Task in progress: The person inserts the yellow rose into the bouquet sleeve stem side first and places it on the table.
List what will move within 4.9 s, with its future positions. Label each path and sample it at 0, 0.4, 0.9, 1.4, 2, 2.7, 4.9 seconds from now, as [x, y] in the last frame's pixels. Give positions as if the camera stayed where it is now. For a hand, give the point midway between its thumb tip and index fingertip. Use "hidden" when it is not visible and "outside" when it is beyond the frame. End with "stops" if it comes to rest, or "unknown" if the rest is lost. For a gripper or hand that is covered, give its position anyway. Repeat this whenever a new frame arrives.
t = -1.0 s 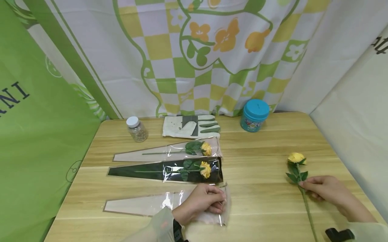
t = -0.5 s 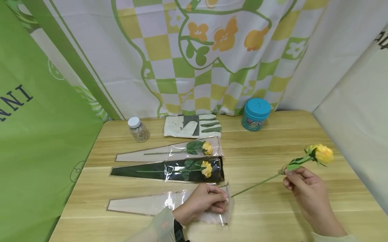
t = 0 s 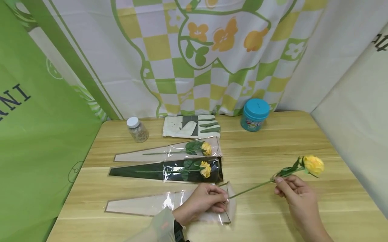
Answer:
yellow rose: [289, 171] [274, 175] [266, 179] [263, 181] [261, 181] [261, 180] hidden
left hand: [230, 196] [231, 195] [232, 195] [234, 194] [234, 189] [236, 191] [235, 187]
right hand: [277, 178] [264, 181] [255, 184] [252, 185] [251, 185] [261, 183] unknown

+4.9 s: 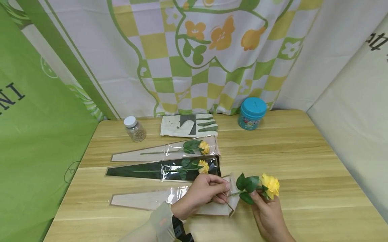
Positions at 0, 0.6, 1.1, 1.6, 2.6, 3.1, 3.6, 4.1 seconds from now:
yellow rose: hidden [243, 186] [242, 186] [239, 186] [235, 191] [234, 193] [232, 195] [176, 196]

